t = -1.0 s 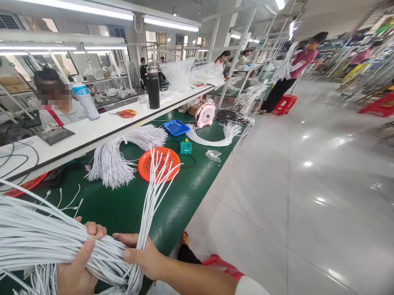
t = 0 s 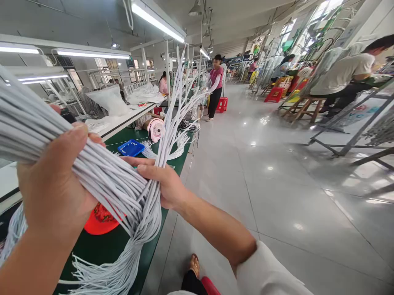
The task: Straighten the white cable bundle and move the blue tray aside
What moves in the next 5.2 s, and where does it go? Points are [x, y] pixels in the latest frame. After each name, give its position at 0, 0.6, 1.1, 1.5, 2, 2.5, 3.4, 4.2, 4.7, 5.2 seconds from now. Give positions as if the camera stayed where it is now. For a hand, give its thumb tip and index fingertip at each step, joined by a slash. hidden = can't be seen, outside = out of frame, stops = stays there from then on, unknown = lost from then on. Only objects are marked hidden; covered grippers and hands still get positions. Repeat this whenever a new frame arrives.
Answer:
white cable bundle: [142, 217] [267, 81] [233, 89] [218, 93] [187, 119] [183, 130] [181, 135] [178, 133] [173, 131] [176, 142]
left hand: [87, 137]/[71, 120] [261, 40]/[259, 43] unknown
right hand: [136, 168]/[120, 160] [265, 69]/[247, 76] unknown

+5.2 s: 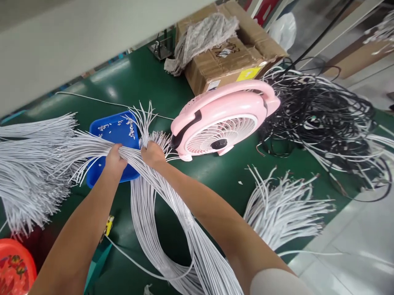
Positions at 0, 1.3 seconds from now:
white cable bundle: [182, 211] [179, 201]
left hand: [122, 144]/[119, 144] [110, 178]/[109, 179]
right hand: [144, 148]/[145, 149] [142, 170]/[152, 143]

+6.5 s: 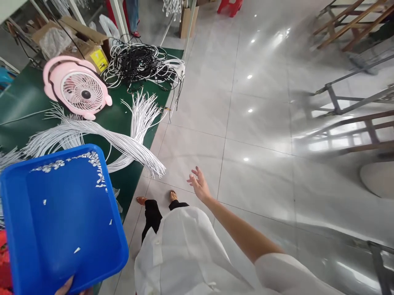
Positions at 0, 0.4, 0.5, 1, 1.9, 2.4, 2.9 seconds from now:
blue plastic tray: hidden [143, 200] [168, 196] [191, 162] [165, 98] [140, 73] [132, 75]
right hand: [190, 174]/[196, 166] [186, 184]/[177, 180] [187, 187]/[182, 183] [200, 171]/[203, 165] [173, 107]/[178, 104] [145, 79]/[145, 81] [139, 98]/[143, 93]

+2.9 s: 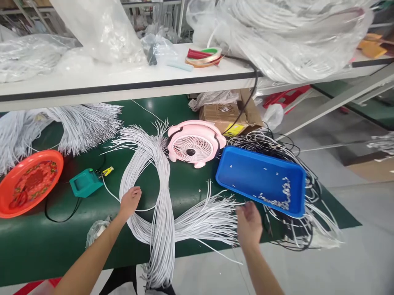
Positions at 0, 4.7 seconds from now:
white cable bundle: [164, 187] [156, 185]
left hand: [140, 192]/[139, 189] [155, 170]/[147, 170]
right hand: [236, 206]/[246, 201] [159, 210]/[166, 197]

